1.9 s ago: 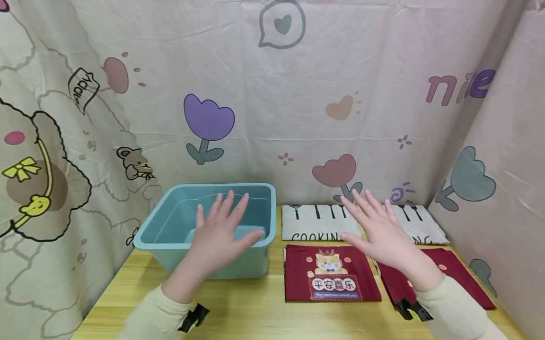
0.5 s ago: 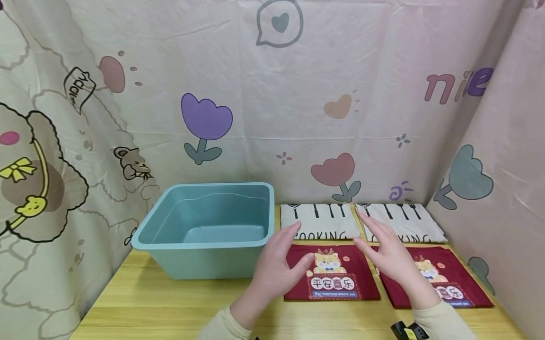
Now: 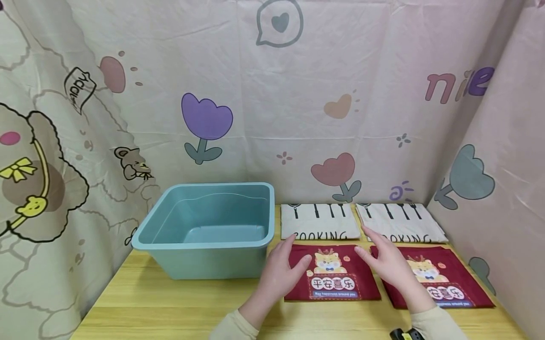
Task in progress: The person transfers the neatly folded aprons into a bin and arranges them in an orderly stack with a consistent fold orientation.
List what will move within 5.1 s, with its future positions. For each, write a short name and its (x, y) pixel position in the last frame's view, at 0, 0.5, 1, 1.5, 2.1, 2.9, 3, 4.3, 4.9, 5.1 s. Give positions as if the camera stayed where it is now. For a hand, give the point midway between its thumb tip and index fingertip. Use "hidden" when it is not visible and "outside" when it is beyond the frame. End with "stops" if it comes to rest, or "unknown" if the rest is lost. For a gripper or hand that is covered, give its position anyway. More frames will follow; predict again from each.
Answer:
folded red apron with cartoon print: (330, 272) (330, 272) (330, 272) (331, 272) (331, 272) (334, 271) (334, 269) (351, 247) (343, 233) (335, 229)
left hand: (298, 247) (293, 256) (293, 257) (281, 258) (281, 261) (283, 261) (283, 259) (294, 235) (283, 219) (274, 214)
right hand: (356, 238) (355, 251) (358, 256) (361, 258) (364, 261) (362, 260) (364, 258) (387, 233) (379, 219) (373, 215)

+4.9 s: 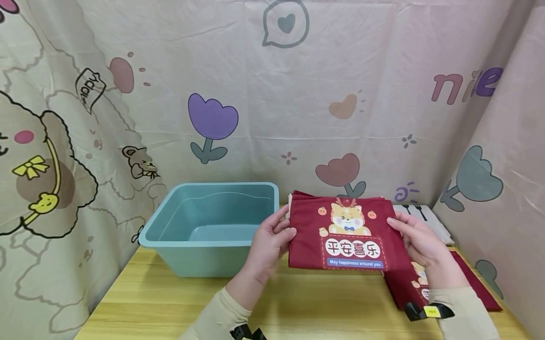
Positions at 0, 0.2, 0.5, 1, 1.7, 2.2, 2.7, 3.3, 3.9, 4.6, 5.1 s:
folded red apron with cartoon print: (347, 232) (340, 229) (326, 223) (302, 217) (277, 208) (260, 203) (247, 200) (234, 202) (230, 208) (250, 238) (250, 238)
left hand: (287, 218) (279, 213) (264, 208) (241, 203) (213, 195) (196, 190) (183, 187) (175, 191) (169, 196) (170, 201) (185, 208)
right hand: (384, 220) (378, 215) (364, 209) (341, 204) (313, 194) (295, 189) (280, 186) (266, 189) (257, 193) (263, 186) (266, 196)

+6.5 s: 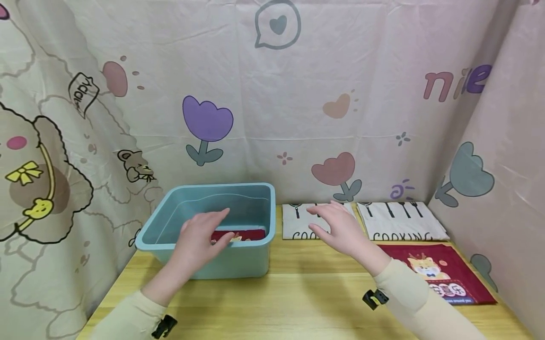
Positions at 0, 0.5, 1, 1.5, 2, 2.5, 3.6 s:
left hand: (224, 226) (243, 228) (266, 226) (293, 228) (317, 237) (331, 247) (370, 268)
right hand: (304, 219) (319, 224) (341, 227) (370, 230) (396, 233) (425, 239) (461, 256)

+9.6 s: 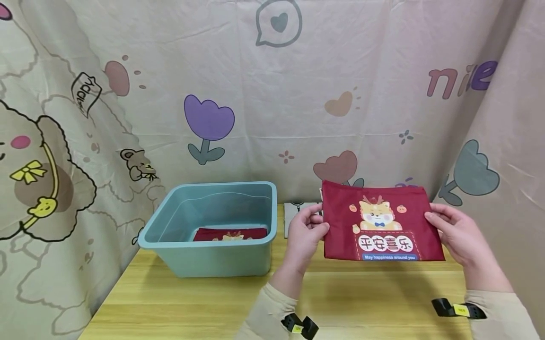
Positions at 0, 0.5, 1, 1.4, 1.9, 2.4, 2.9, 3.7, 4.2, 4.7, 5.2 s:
folded red apron with cartoon print: (380, 223) (364, 219) (342, 219) (322, 215) (302, 212) (286, 211) (270, 208) (241, 203) (227, 200) (220, 201) (220, 204)
left hand: (323, 216) (307, 213) (285, 213) (265, 211) (243, 207) (226, 206) (209, 203) (177, 197) (165, 194) stops
right hand: (426, 213) (410, 208) (385, 205) (365, 201) (346, 199) (330, 200) (313, 198) (284, 191) (268, 188) (260, 189) (257, 191)

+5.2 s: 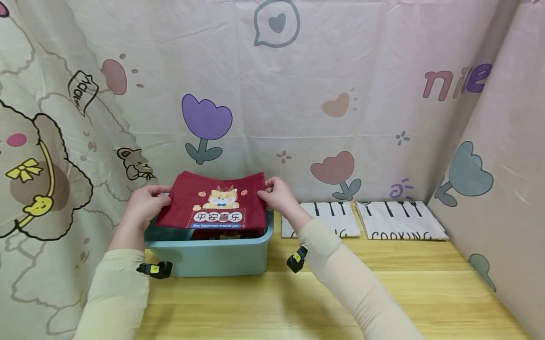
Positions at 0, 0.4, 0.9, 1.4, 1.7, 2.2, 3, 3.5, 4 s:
folded red apron with cartoon print: (217, 203) (217, 207) (216, 211) (232, 232) stops
left hand: (162, 194) (162, 198) (161, 202) (162, 202) (173, 207) (183, 209) (205, 216) (224, 224) (256, 234)
right hand: (254, 191) (251, 194) (253, 195) (263, 189) (271, 197) (290, 203) (310, 211) (320, 216) (326, 221)

